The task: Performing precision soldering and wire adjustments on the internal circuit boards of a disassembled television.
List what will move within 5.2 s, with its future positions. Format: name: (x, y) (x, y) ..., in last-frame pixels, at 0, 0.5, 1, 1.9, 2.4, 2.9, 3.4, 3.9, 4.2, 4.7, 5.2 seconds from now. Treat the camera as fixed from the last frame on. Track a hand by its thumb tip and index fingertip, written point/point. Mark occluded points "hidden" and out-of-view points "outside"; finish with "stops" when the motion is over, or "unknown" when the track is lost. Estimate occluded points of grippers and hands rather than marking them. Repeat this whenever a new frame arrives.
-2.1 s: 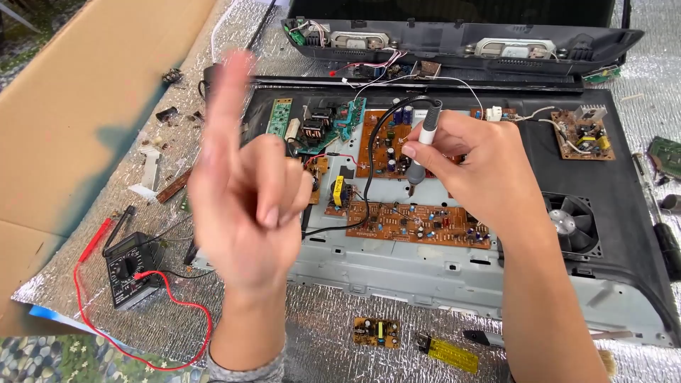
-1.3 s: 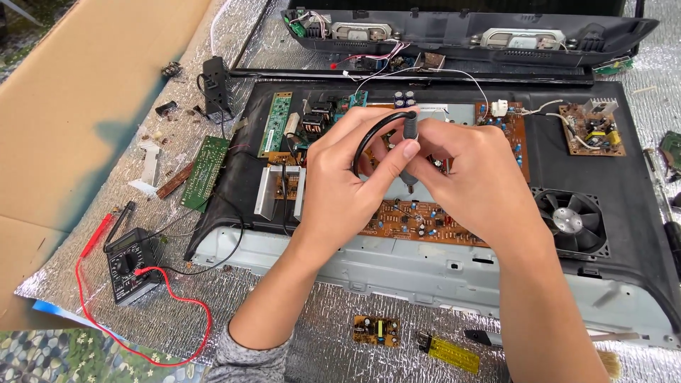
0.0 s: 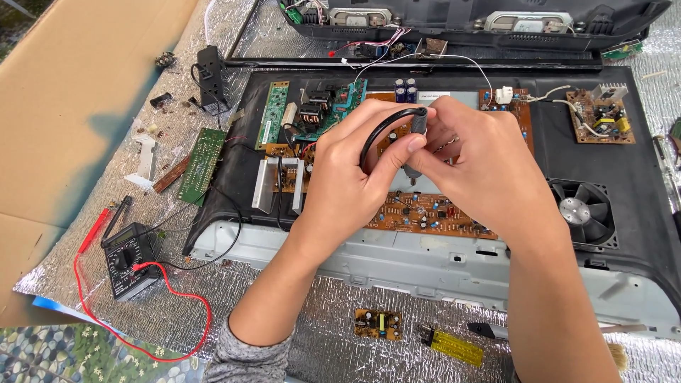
white and grey corded soldering iron: (416, 151) (415, 152) (410, 144) (410, 134) (386, 147) (379, 148) (382, 145) (375, 138) (376, 137) (393, 148) (402, 158)
left hand: (420, 141)/(424, 116) (419, 142)/(425, 119) (424, 149)/(422, 118) (380, 164)/(363, 132) (330, 135)/(331, 105) (334, 135)/(336, 105) (328, 130)/(328, 98) (325, 124)/(327, 95) (329, 124)/(331, 93) (339, 129)/(341, 100) (358, 139)/(360, 113)
right hand: (410, 154)/(425, 141) (411, 154)/(425, 140) (409, 158)/(417, 145) (410, 153)/(418, 122) (369, 161)/(393, 136) (370, 157)/(386, 144) (367, 156)/(388, 146) (370, 149)/(374, 129) (369, 146)/(378, 131) (376, 160)/(393, 138) (387, 172)/(408, 156)

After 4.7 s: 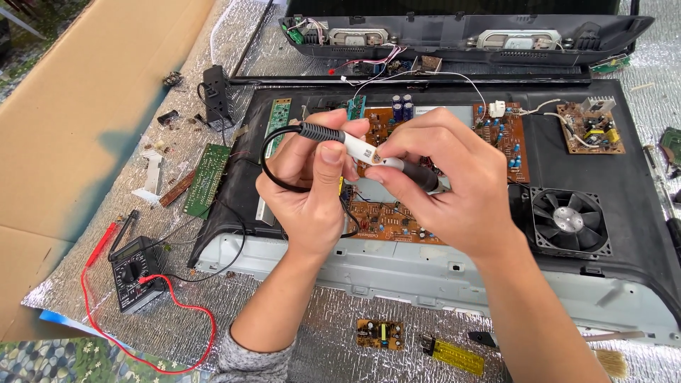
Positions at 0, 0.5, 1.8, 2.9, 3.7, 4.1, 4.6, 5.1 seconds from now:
white and grey corded soldering iron: (387, 162) (396, 171) (401, 187) (396, 186) (378, 176) (369, 172) (376, 176) (380, 178)
left hand: (336, 145)/(338, 118) (354, 154)/(356, 129) (366, 165)/(366, 145) (363, 166)/(366, 145) (322, 156)/(328, 128) (323, 159)/(327, 130) (325, 165)/(328, 137) (330, 172)/(335, 148)
right hand: (372, 173)/(387, 153) (382, 184)/(401, 169) (382, 187)/(412, 178) (374, 180)/(407, 181) (365, 185)/(379, 170) (368, 180)/(372, 166) (368, 186)/(380, 174) (369, 187)/(384, 182)

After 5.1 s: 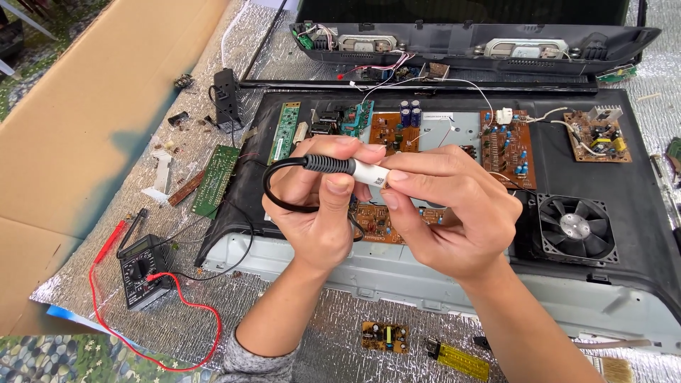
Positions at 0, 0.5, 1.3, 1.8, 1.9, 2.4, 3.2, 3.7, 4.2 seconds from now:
left hand: (346, 173)/(351, 149) (348, 171)/(354, 147) (357, 172)/(358, 154) (350, 168)/(357, 143) (350, 170)/(358, 143) (351, 168)/(359, 140) (345, 162)/(350, 137) (342, 161)/(346, 134) (351, 165)/(358, 140)
right hand: (382, 189)/(398, 184) (380, 186)/(399, 184) (379, 186)/(407, 171) (381, 183)/(407, 179) (377, 184)/(406, 179) (380, 178)/(402, 172) (388, 177)/(394, 169) (388, 173)/(388, 166) (383, 175)/(397, 172)

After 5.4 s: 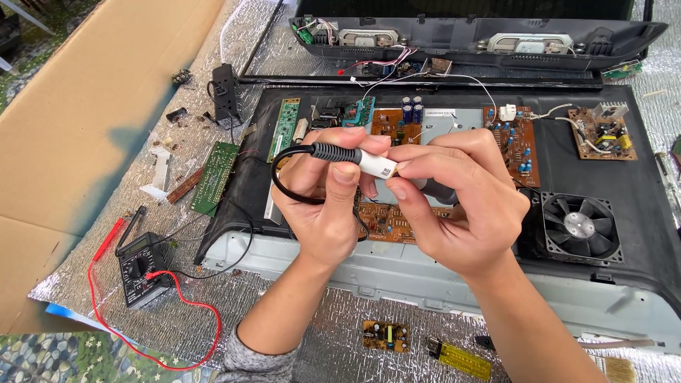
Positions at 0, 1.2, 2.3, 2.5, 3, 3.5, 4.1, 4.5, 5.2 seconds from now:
white and grey corded soldering iron: (402, 173) (404, 172) (381, 160) (382, 160) (388, 164) (395, 175) stops
left hand: (352, 163)/(357, 138) (353, 163)/(361, 139) (311, 142)/(318, 111) (314, 141)/(323, 112) (325, 144)/(332, 113) (343, 156)/(350, 127) (344, 160)/(354, 134) (347, 162)/(357, 134) (346, 164)/(359, 138)
right hand: (389, 176)/(402, 169) (385, 176)/(409, 171) (388, 338)/outside (385, 340)/outside (421, 205)/(412, 192) (376, 181)/(396, 162) (386, 177)/(403, 167) (372, 180)/(403, 165) (386, 179)/(400, 171)

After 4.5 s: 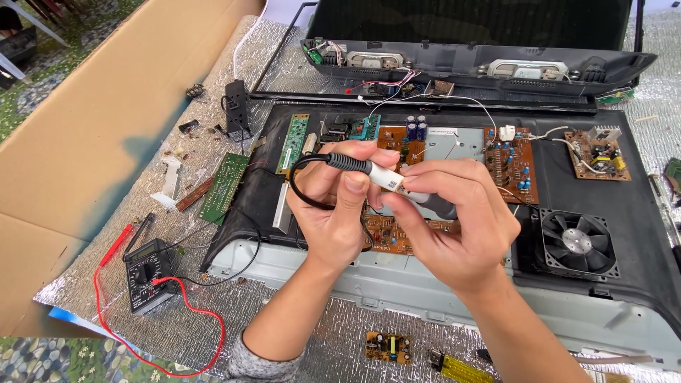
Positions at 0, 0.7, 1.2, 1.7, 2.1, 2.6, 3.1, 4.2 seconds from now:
white and grey corded soldering iron: (410, 189) (409, 191) (406, 190) (411, 191) (414, 192) (423, 205) (484, 235) outside
left hand: (362, 175)/(371, 150) (362, 177)/(373, 154) (364, 183)/(369, 164) (372, 181)/(383, 160) (359, 181)/(367, 163) (368, 193)/(378, 170) (426, 222)/(422, 192) outside
right hand: (383, 193)/(414, 180) (396, 192)/(410, 185) (398, 192)/(411, 184) (403, 192)/(419, 191) (395, 196)/(411, 189) (408, 207)/(424, 203) (447, 230)/(454, 208) outside

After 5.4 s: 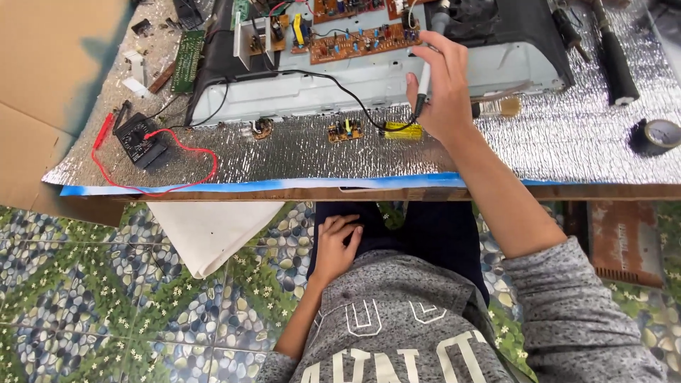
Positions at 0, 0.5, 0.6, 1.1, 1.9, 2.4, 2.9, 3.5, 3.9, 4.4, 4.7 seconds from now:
white and grey corded soldering iron: (433, 48) (423, 56) (423, 56) (426, 54) (433, 38) (436, 39) (443, 38) (449, 31) (412, 4) outside outside
left hand: (361, 230)/(361, 227) (362, 230)/(362, 227) (367, 235)/(369, 233) (528, 239)/(575, 221) outside (504, 293)/(516, 275) (534, 351)/(548, 354) (581, 303)/(593, 279) (574, 243)/(599, 235) (439, 105)/(453, 102) outside/(352, 6)
right hand: (407, 74)/(412, 52) (404, 74)/(406, 50) (403, 77)/(406, 52) (403, 82)/(406, 52) (406, 69)/(413, 33) (406, 63)/(418, 31) (414, 61)/(425, 29) (422, 55)/(430, 26) (389, 33)/(390, 5) outside outside

